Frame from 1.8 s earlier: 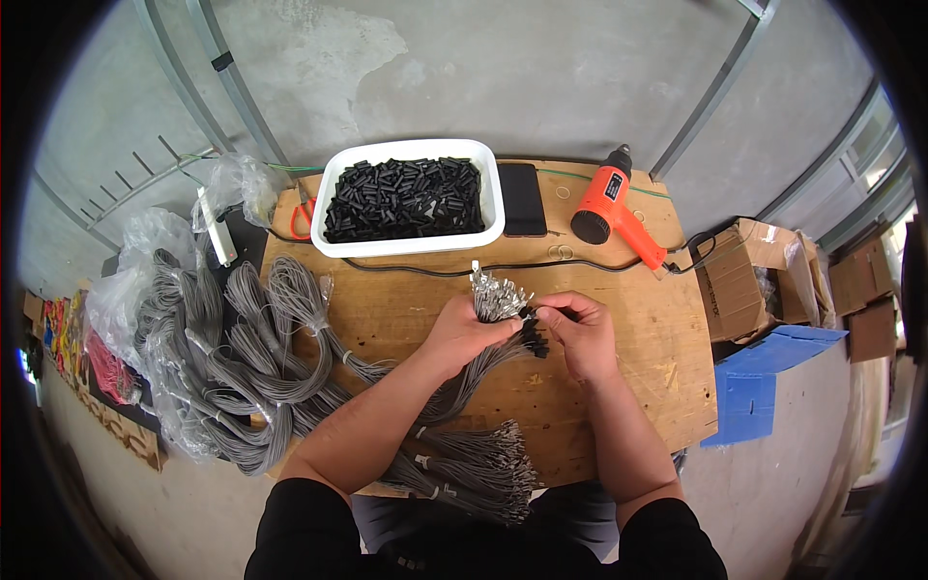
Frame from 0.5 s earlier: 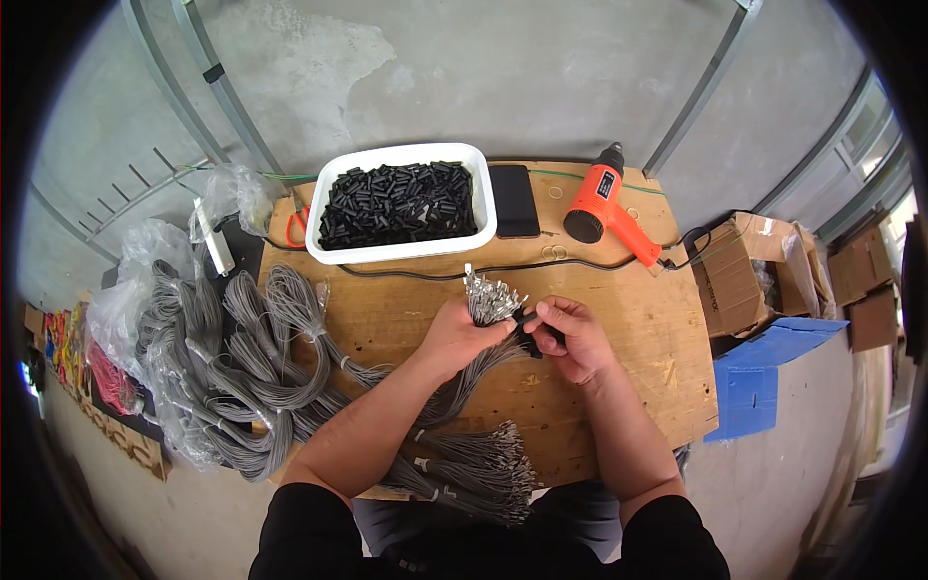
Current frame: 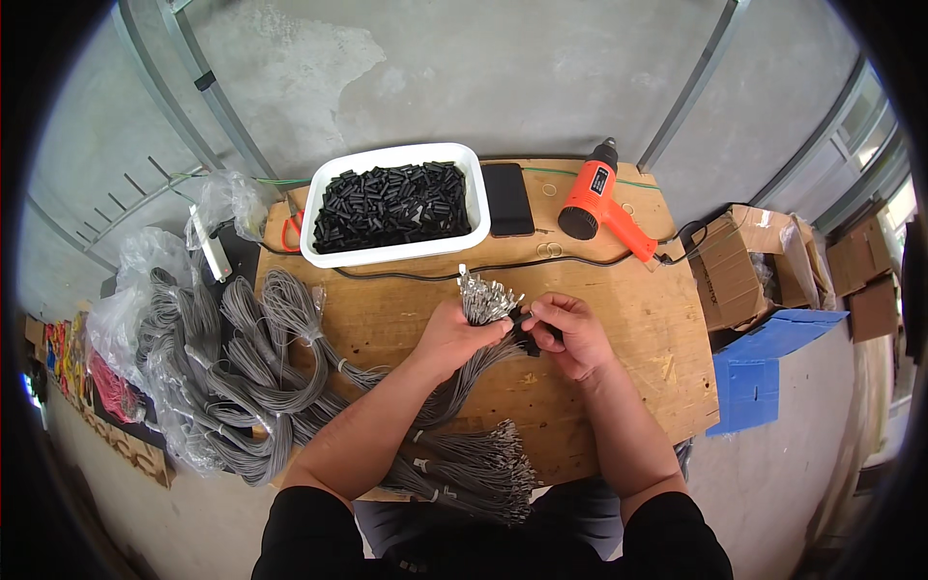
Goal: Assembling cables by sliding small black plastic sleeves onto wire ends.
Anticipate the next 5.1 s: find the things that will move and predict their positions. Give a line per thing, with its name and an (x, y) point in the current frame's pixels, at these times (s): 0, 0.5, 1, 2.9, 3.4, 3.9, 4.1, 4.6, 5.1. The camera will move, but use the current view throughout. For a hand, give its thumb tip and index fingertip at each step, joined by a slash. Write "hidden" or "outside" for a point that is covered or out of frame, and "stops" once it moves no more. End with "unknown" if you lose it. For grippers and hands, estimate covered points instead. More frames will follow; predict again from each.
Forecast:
right hand: (541, 302)/(533, 308) (536, 304)/(534, 302) (522, 313)/(521, 311) (534, 311)/(530, 300) (533, 310)/(530, 304) (549, 296)/(537, 300) (543, 299)/(534, 306) (557, 289)/(553, 295) (529, 309)/(525, 301)

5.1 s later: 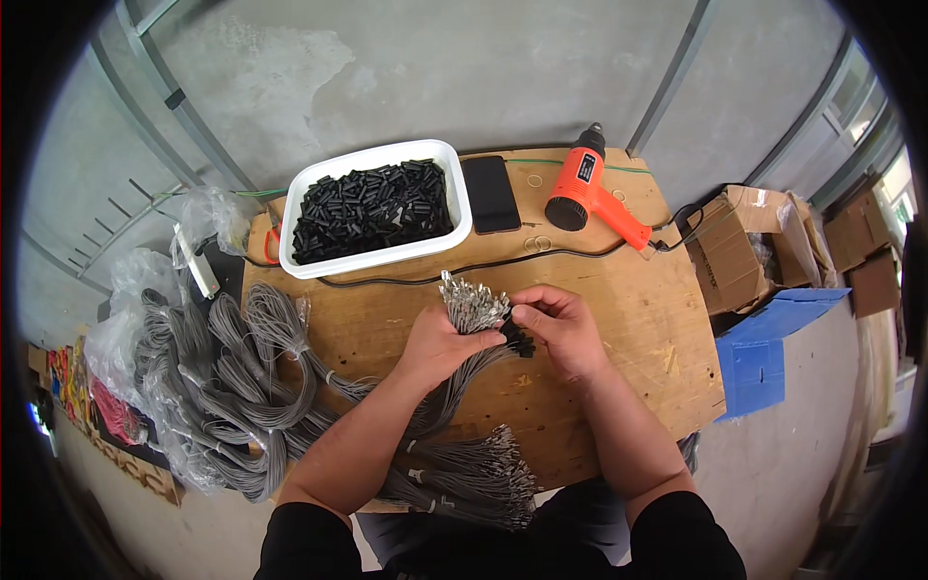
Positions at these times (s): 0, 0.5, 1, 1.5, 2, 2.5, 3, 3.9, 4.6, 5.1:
small black plastic sleeve: hidden hidden hidden hidden hidden hidden (527, 297) (515, 306) stops
right hand: (518, 309)/(513, 300) (517, 313)/(515, 307) (522, 304)/(514, 303) (517, 308)/(514, 309) (519, 312)/(517, 315) (555, 289)/(551, 277) (540, 296)/(534, 288) (525, 310)/(521, 299) (520, 309)/(519, 304) (536, 294)/(526, 301)

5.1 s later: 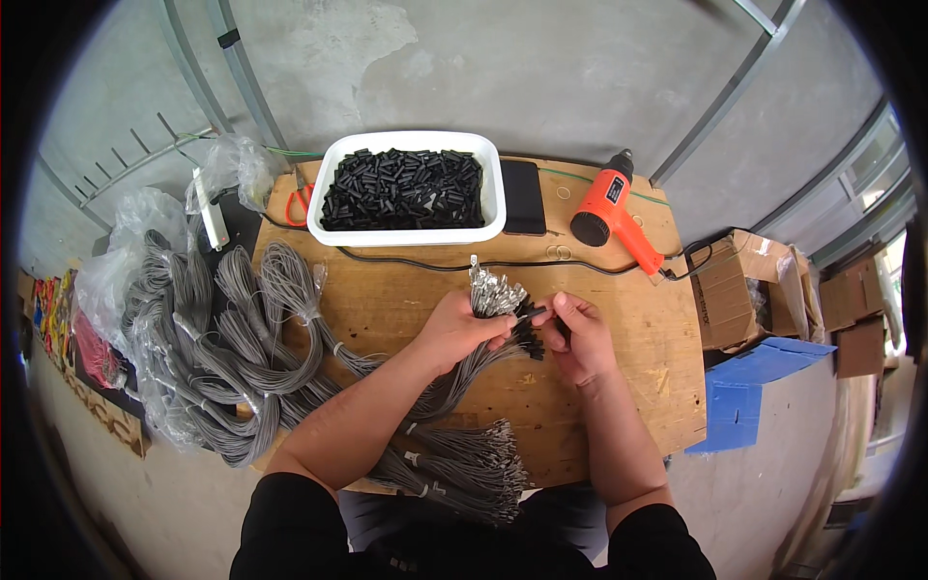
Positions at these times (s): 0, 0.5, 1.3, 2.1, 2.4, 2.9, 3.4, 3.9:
small black plastic sleeve: hidden hidden hidden hidden hidden (557, 301) (547, 299) (534, 308)
right hand: (555, 299)/(544, 304) (546, 304)/(536, 310) (555, 299)/(550, 297) (538, 312)/(534, 311) (539, 310)/(536, 309) (562, 301)/(560, 289) (559, 296)/(552, 288) (547, 307)/(541, 300)

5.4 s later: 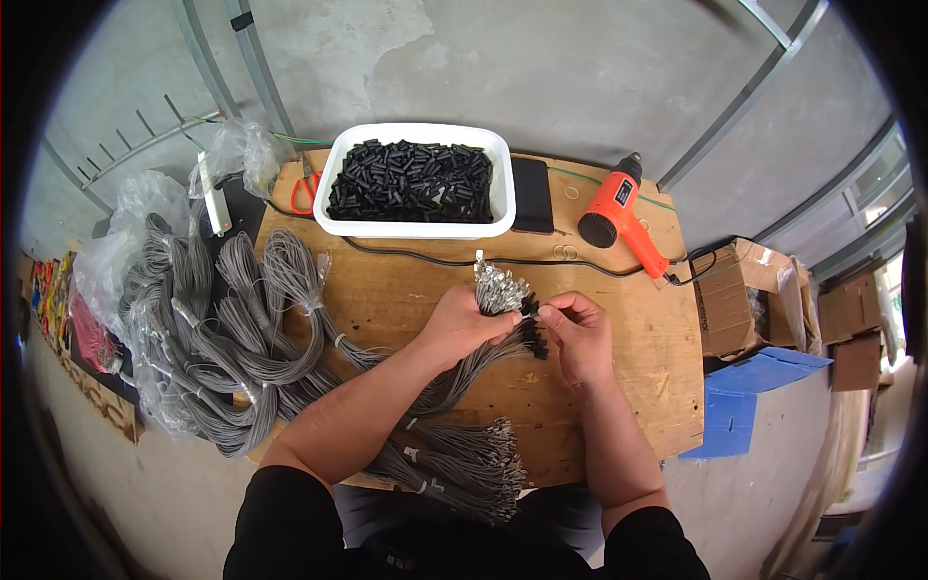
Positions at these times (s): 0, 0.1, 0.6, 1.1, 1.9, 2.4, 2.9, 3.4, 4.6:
right hand: (544, 310)/(546, 306) (549, 306)/(550, 303) (561, 299)/(551, 306) (555, 302)/(550, 311) (553, 306)/(544, 310) (560, 300)/(557, 302) (541, 312)/(544, 292) (537, 314)/(533, 301) (586, 293)/(582, 283)

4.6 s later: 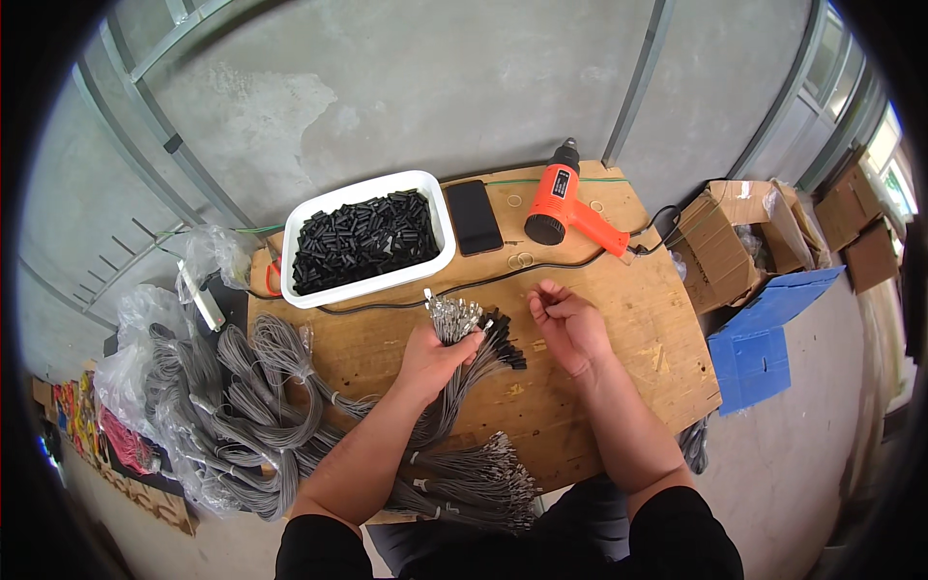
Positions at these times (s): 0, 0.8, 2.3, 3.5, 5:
grey wire bundle with metal terminals: (455, 325) (439, 324) (457, 323) (475, 316) (461, 322)
small black plastic sleeve: hidden hidden (557, 298) (573, 277) (513, 310)
right hand: (550, 292)/(544, 284) (543, 290)/(540, 279) (554, 307)/(549, 278) (578, 281)/(570, 269) (523, 311)/(518, 301)

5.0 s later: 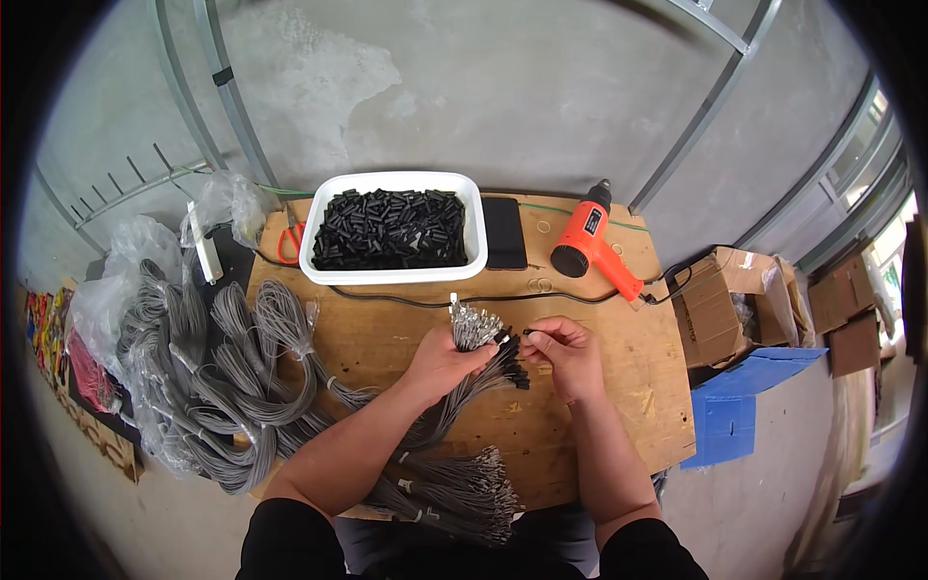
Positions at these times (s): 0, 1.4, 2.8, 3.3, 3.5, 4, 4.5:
small black plastic sleeve: (526, 332) (512, 349) (514, 351) hidden hidden hidden hidden
right hand: (535, 335)/(532, 324) (524, 342)/(524, 337) (527, 336)/(518, 344) (530, 331)/(524, 324) (516, 341)/(508, 318) (516, 340)/(510, 317) (493, 370)/(492, 358)

